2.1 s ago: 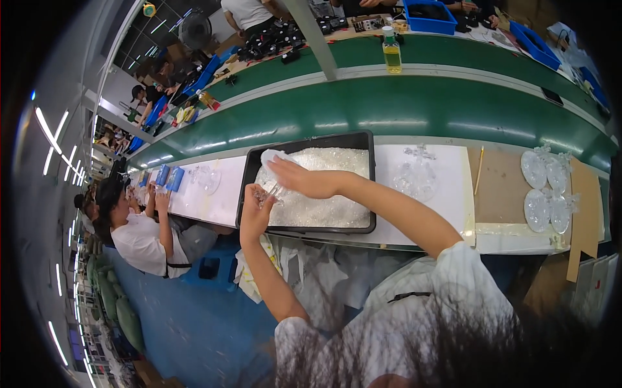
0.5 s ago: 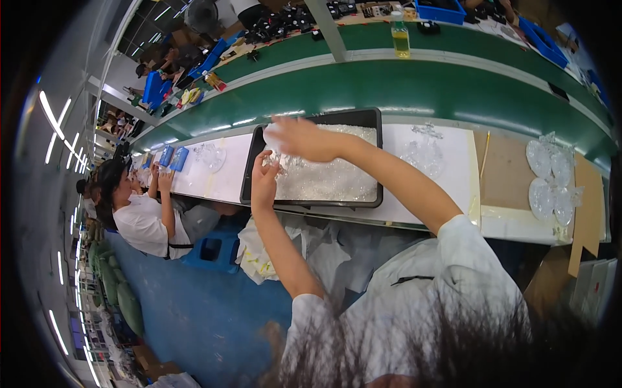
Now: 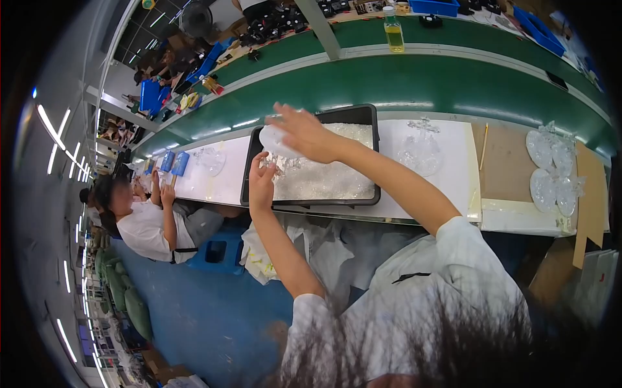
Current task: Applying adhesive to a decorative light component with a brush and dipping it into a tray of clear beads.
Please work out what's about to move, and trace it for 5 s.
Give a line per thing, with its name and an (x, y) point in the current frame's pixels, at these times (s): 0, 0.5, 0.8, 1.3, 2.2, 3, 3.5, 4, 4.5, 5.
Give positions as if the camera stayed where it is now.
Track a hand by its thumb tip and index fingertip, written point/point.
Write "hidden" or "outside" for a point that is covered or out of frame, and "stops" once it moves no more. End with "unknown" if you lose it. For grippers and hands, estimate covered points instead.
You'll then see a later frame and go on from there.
clear plastic ornament with round base: (281, 148) (286, 149) (296, 143) (309, 161) (306, 149) (301, 144) (302, 146) (304, 146) (304, 142) (300, 146)
left hand: (272, 167)/(267, 155) (275, 168)/(265, 156) (279, 164)/(275, 147) (283, 168)/(285, 165) (277, 149)/(264, 123) (268, 145)/(277, 123) (282, 147)/(288, 129) (297, 157)/(302, 137) (285, 163)/(297, 143) (279, 160)/(287, 137)
right hand: (283, 144)/(269, 125) (310, 150)/(299, 123) (334, 142)/(325, 125) (331, 132)/(321, 140) (335, 140)/(323, 132) (353, 158)/(348, 156) (366, 179)/(357, 176) (358, 180)/(357, 176) (361, 180)/(357, 176) (361, 198)/(357, 188)

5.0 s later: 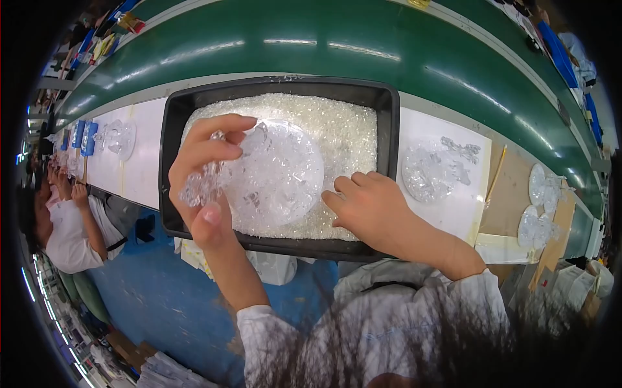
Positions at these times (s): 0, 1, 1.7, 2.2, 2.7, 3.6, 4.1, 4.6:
clear plastic ornament with round base: (264, 175) (258, 174) (257, 164) (253, 154) (257, 147) (273, 158) (296, 144) (289, 128)
left hand: (222, 218)/(233, 144) (214, 190)/(231, 126) (223, 166)/(232, 113) (225, 148)/(227, 103) (231, 140)/(231, 101) (242, 170)/(244, 127) (257, 185)/(274, 158) (265, 161)/(269, 149)
right hand: (343, 217)/(340, 203) (330, 201)/(333, 175) (314, 199)/(314, 189) (347, 214)/(346, 196) (288, 203)/(284, 185) (358, 137)/(353, 124) (345, 141)/(321, 107) (343, 132)/(332, 117)

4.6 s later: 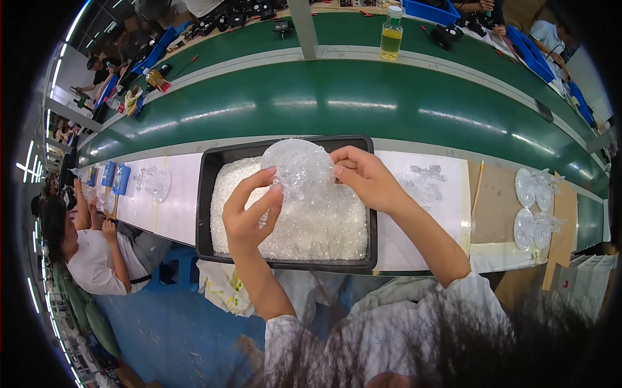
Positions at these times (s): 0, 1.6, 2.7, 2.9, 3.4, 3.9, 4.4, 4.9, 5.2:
clear plastic ornament with round base: (295, 173) (293, 184) (290, 196) (289, 200) (294, 198) (298, 184) (305, 171) (286, 173) (270, 169)
left hand: (280, 196)/(282, 185) (276, 175)/(274, 165) (279, 193)/(277, 185) (280, 189)/(279, 181) (283, 186)/(279, 179) (284, 187)/(281, 180) (274, 195)/(269, 177) (256, 189)/(253, 170) (243, 186)/(240, 164)
right hand: (335, 174)/(327, 164) (320, 175)/(317, 155) (313, 197)/(301, 173) (321, 220)/(296, 174) (329, 220)/(301, 172) (330, 166)/(318, 151) (325, 156)/(316, 153) (303, 156)/(294, 138) (293, 166)/(277, 149)

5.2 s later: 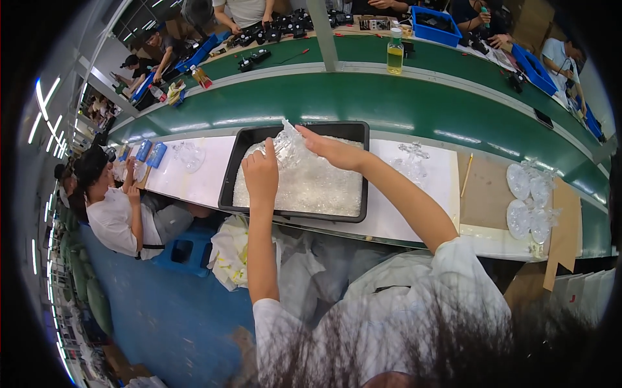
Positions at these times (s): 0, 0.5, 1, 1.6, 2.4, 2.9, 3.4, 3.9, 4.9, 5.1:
clear plastic ornament with round base: (290, 144) (283, 133) (285, 133) (275, 138) (279, 141) (281, 141) (297, 142) (312, 157) (323, 164) (320, 166)
left hand: (267, 158)/(267, 139) (275, 154)/(273, 146) (276, 153)/(273, 147) (266, 157)/(262, 152) (272, 162)/(268, 156) (273, 159)/(271, 154) (276, 164)/(278, 153) (298, 162)/(291, 139) (308, 177)/(321, 147) (303, 163)/(325, 140)
right hand: (306, 136)/(297, 129) (304, 149)/(289, 128) unknown

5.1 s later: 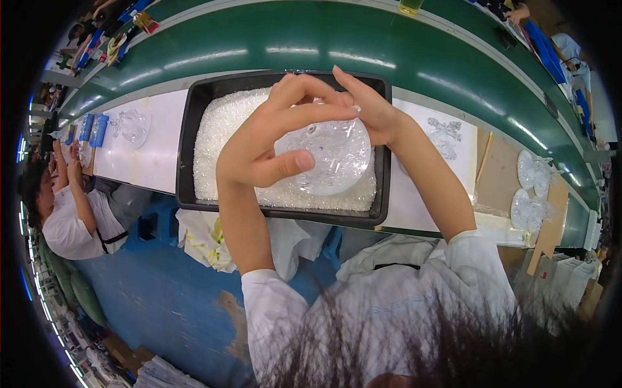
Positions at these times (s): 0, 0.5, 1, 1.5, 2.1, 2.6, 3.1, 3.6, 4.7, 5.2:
clear plastic ornament with round base: (326, 148) (326, 169) (326, 172) (327, 176) (313, 163) (312, 156) (310, 156) (308, 156) (291, 132) (286, 133)
left hand: (315, 167)/(343, 115) (328, 150)/(357, 118) (329, 158)/(357, 133) (336, 168)/(363, 137) (320, 128)/(315, 107) (318, 123)/(313, 106) (316, 124)/(308, 104) (311, 126)/(306, 104) (265, 105)/(261, 97) (268, 103)/(263, 95)
right hand: (333, 69)/(293, 109) (336, 76)/(302, 115) (339, 76)/(313, 135) (334, 79)/(297, 131) (366, 154)/(330, 119) (342, 173)/(324, 114) (343, 174)/(321, 116) (348, 174)/(323, 116) (352, 186)/(348, 180) (329, 139)/(330, 127)

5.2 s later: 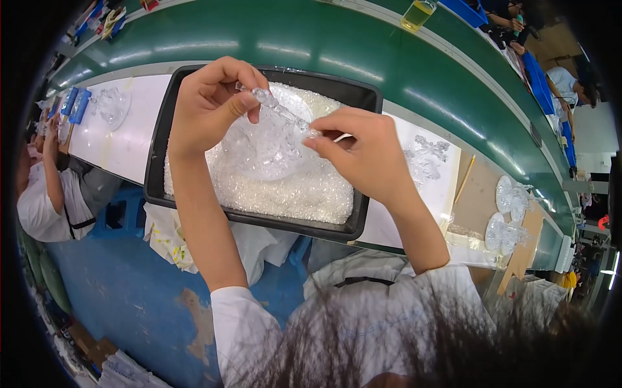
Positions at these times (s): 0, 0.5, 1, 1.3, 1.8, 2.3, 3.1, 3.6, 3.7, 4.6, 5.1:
clear plastic ornament with round base: (269, 133) (271, 132) (274, 135) (271, 122) (271, 109) (272, 112) (244, 99) (262, 101) (266, 113) (257, 104) (246, 103)
left hand: (255, 98)/(251, 89) (260, 99)/(251, 93) (262, 94)/(253, 89) (252, 94)/(243, 86) (246, 102)/(239, 95) (244, 135)/(268, 117) (245, 141)/(258, 126) (232, 132)/(248, 119) (229, 129)/(243, 117) (225, 87)/(227, 77) (214, 94)/(214, 76)
right hand: (313, 145)/(315, 132) (302, 127)/(295, 141) (299, 131)/(292, 144) (312, 118)/(298, 128) (306, 147)/(301, 106) (308, 135)/(296, 90) (309, 134)/(285, 75) (317, 122)/(303, 76) (327, 117)/(318, 84) (300, 167)/(304, 164) (310, 175)/(305, 161)

